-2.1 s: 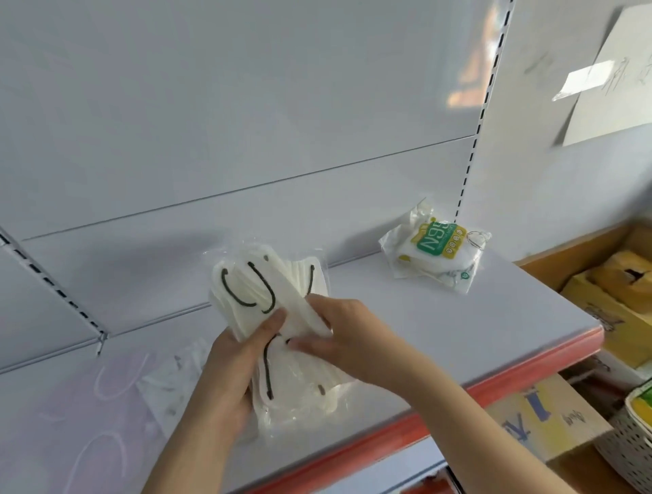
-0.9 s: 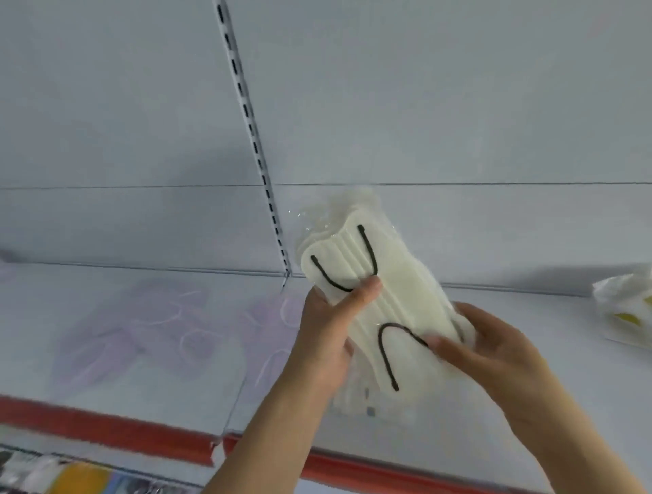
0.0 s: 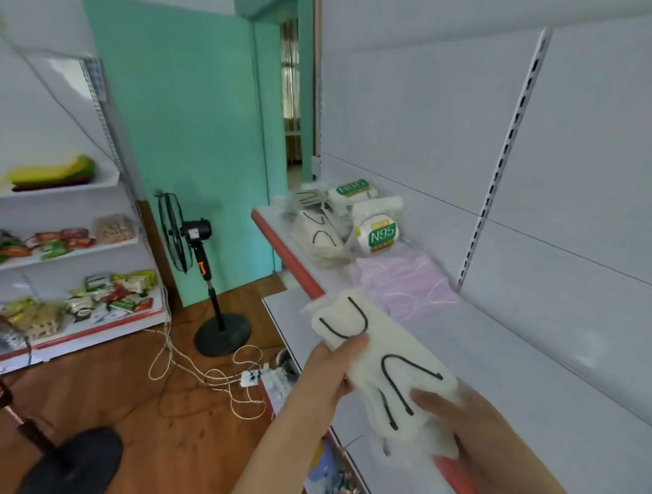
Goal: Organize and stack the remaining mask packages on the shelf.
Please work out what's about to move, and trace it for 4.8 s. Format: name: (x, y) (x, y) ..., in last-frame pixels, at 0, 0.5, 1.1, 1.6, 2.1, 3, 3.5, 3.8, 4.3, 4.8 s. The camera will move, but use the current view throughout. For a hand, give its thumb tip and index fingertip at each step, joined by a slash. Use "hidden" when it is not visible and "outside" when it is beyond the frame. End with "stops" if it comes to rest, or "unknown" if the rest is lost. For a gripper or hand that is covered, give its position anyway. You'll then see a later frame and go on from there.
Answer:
stack of white masks with black loops: (382, 367) (348, 305) (359, 328) (338, 312) stops
bunch of purple mask packets: outside outside outside outside outside (600, 444) (550, 416) (586, 468) (594, 409) (617, 437)
left hand: (366, 340)/(363, 331) (337, 271)/(332, 267) (350, 288)/(356, 283) (357, 285)/(368, 282) (594, 492)/(602, 454) (648, 466)/outside (563, 404)/(561, 407) (648, 401)/outside (611, 387)/(613, 399) (618, 416)/(641, 426)
right hand: (403, 398)/(392, 378) (360, 296)/(360, 297) (369, 293)/(379, 291) (424, 323)/(428, 327) outside outside outside outside outside outside

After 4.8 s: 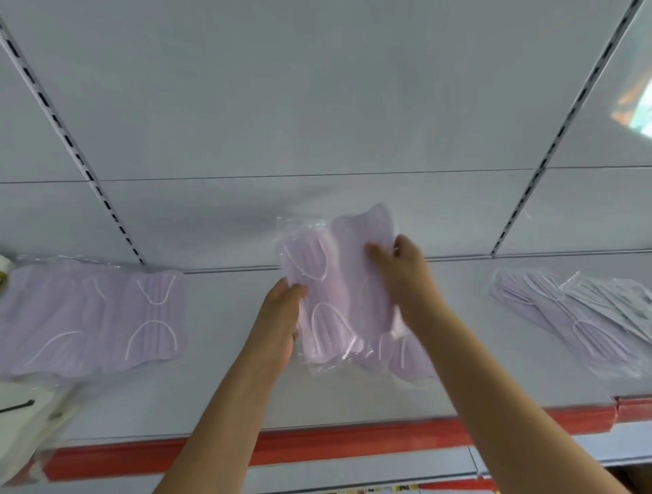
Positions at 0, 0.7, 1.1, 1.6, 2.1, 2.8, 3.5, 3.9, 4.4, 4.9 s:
bunch of purple mask packets: (318, 295) (308, 306) (364, 307) (253, 317) (263, 316) (448, 315) (473, 304) (509, 274) (374, 306) (146, 322)
purple mask packet: (367, 270) (437, 299) (400, 297) hidden hidden hidden hidden hidden hidden hidden
purple mask packet: (405, 356) (405, 356) (405, 356) (405, 356) (335, 278) hidden hidden hidden hidden hidden
few purple mask packets: (560, 321) (560, 321) (560, 321) (560, 321) (560, 321) (553, 301) (568, 289) hidden hidden hidden
left hand: (309, 288)/(320, 283) (300, 304)/(309, 292) (335, 284)/(353, 283) (249, 309)/(249, 298) (258, 304)/(255, 293) (456, 301)/(450, 299) (482, 295)/(477, 292) (519, 277)/(504, 262) (357, 272)/(344, 264) (128, 284)/(89, 260)
right hand: (368, 246)/(376, 257) (446, 281)/(452, 278) (409, 285)/(402, 284) (361, 302)/(390, 294) (359, 286)/(373, 273) (607, 334)/(604, 346) (587, 284)/(589, 289) (570, 291)/(570, 259) (403, 305)/(386, 266) (175, 309)/(216, 277)

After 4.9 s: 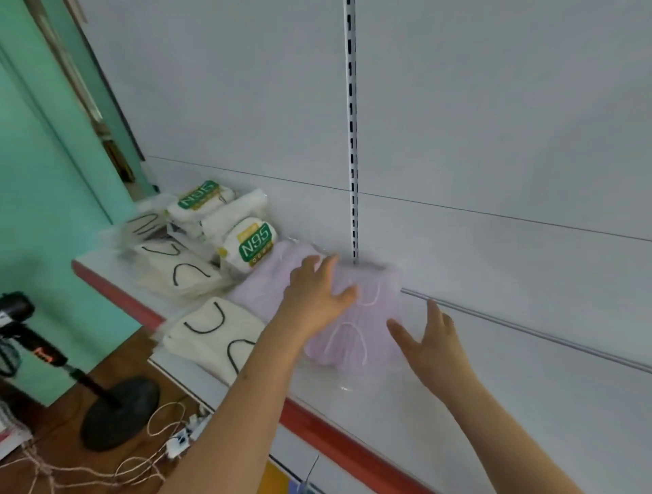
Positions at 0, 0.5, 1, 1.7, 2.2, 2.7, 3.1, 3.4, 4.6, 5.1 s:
patterned white mask packets: outside outside outside hidden hidden hidden hidden hidden (355, 457) (209, 294)
green and white N95 mask pack: hidden hidden hidden hidden hidden hidden hidden hidden (575, 447) (335, 265)
left hand: (356, 284)/(332, 253) outside outside unknown
right hand: (386, 322)/(422, 303) outside unknown

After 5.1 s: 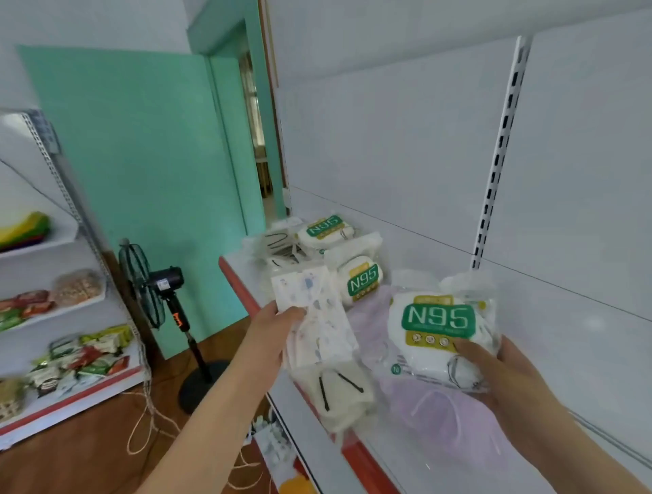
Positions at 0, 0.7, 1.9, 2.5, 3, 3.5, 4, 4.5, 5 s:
stack of white masks with black loops: (336, 392) (336, 392) (336, 392) (336, 392) (336, 392) (338, 380) (328, 363) (337, 324) (347, 267)
patterned white mask packets: (314, 316) (267, 233) (291, 228) (294, 223) (283, 222) stops
green and white N95 mask pack: (441, 328) (332, 215) (328, 207) (325, 213) (333, 218) stops
left hand: (303, 314)/(305, 301) (254, 224)/(257, 219) (266, 215)/(259, 226) (282, 217)/(286, 213) (279, 279)/(260, 291) (295, 323)/(304, 313) (284, 321)/(296, 307) (290, 296)/(302, 288) (282, 275)/(302, 270)
right hand: (455, 343)/(453, 325) (346, 218)/(358, 206) (299, 197)/(312, 188) (310, 210)/(331, 198) (346, 287)/(348, 316) (342, 373)/(355, 397) (347, 361)/(357, 378) (332, 361)/(360, 393) (347, 371)/(343, 369)

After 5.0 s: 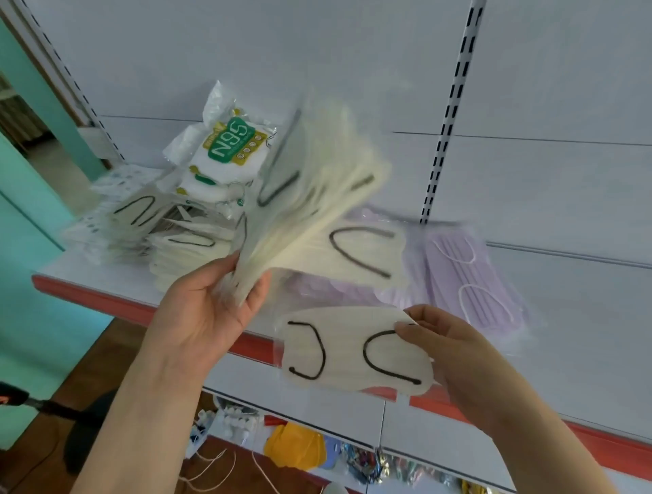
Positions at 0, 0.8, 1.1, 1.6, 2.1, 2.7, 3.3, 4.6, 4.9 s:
stack of white masks with black loops: (311, 204) (405, 296) (405, 333) (398, 285) (218, 225) (222, 255) (210, 256) (178, 267) (361, 270)
second stack of white masks with black loops: (192, 255) (192, 255) (192, 255) (192, 255) (192, 255) (192, 255) (193, 297) hidden hidden
left hand: (247, 255)/(260, 235) (352, 300)/(335, 259) (356, 333)/(352, 291) (356, 282)/(339, 248) (82, 226)/(116, 236) (157, 235)/(168, 259) (175, 239)/(185, 240) (97, 236)/(118, 208) (314, 247)/(314, 206)
right hand: (395, 329)/(388, 329) (450, 317)/(443, 274) (455, 360)/(454, 314) (451, 293)/(444, 273) (248, 230)/(255, 214) (239, 255)/(275, 244) (227, 263)/(246, 277) (216, 253)/(231, 232) (422, 275)/(472, 242)

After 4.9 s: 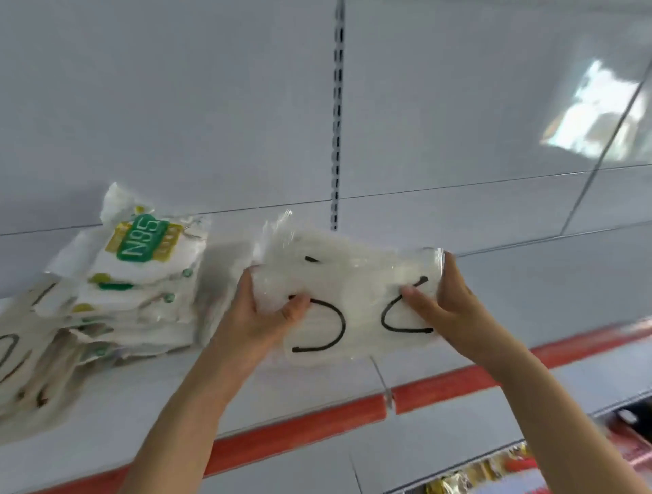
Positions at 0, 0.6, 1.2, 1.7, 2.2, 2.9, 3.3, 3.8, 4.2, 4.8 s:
stack of white masks with black loops: (346, 306) (509, 299) (521, 292) (521, 280) (514, 283) (544, 299) (518, 292) (618, 248) outside outside
left hand: (313, 297)/(288, 268) (493, 328)/(448, 249) (499, 318)/(462, 246) (504, 292)/(471, 253) (501, 314)/(465, 245) (526, 339)/(454, 264) (512, 323)/(487, 288) (602, 245)/(590, 239) outside outside
right hand: (401, 287)/(412, 258) (542, 314)/(528, 241) (553, 308)/(531, 240) (552, 275)/(536, 243) (539, 300)/(537, 259) (613, 315)/(566, 281) (563, 298)/(526, 272) outside/(647, 240) outside outside

